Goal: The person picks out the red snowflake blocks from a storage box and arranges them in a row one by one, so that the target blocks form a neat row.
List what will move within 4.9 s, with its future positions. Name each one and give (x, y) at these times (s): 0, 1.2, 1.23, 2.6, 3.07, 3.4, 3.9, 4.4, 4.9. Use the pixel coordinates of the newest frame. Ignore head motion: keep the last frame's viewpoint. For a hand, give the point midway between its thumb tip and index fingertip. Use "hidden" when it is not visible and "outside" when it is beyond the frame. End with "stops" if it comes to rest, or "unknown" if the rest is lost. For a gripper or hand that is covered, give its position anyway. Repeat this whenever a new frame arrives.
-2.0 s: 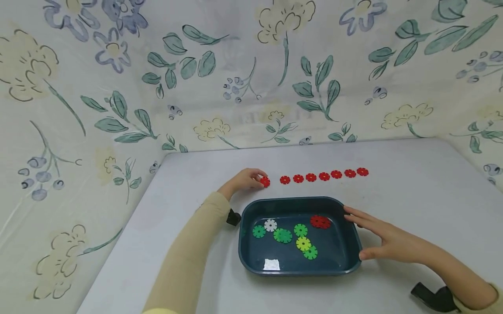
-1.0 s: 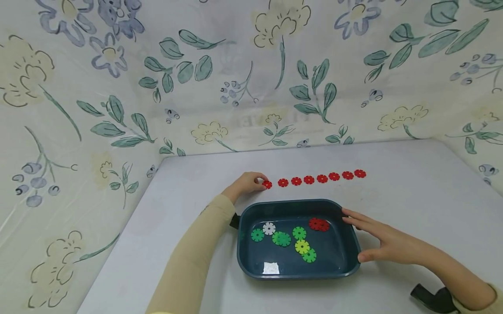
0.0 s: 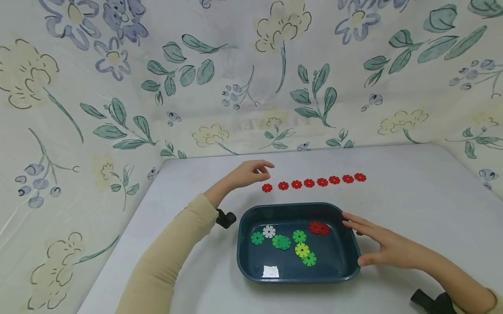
red snowflake block: (315, 228) (315, 228) (315, 228) (307, 233) (312, 236) (313, 224) (279, 182) (257, 184) (253, 191)
left hand: (268, 173) (313, 225) (313, 225) (304, 237) (310, 238) (310, 224) (276, 182) (253, 182) (249, 190)

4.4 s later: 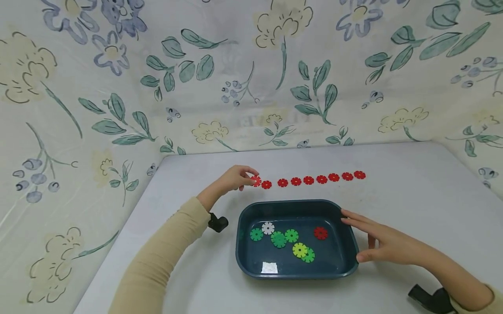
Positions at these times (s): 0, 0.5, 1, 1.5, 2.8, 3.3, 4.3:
left hand: (252, 179) (248, 186) (245, 188) (244, 187) (270, 178) (307, 200) (320, 230)

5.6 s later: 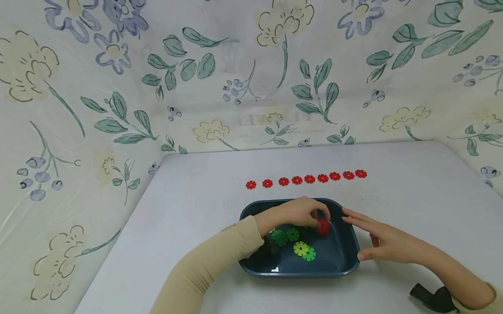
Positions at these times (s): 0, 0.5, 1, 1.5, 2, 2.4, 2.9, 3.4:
red snowflake block: (323, 227) (312, 206) (283, 183) (251, 171) (235, 179) (232, 185) stops
left hand: (320, 224) (308, 204) (279, 180) (246, 169) (229, 177) (225, 184) (229, 187) (228, 187)

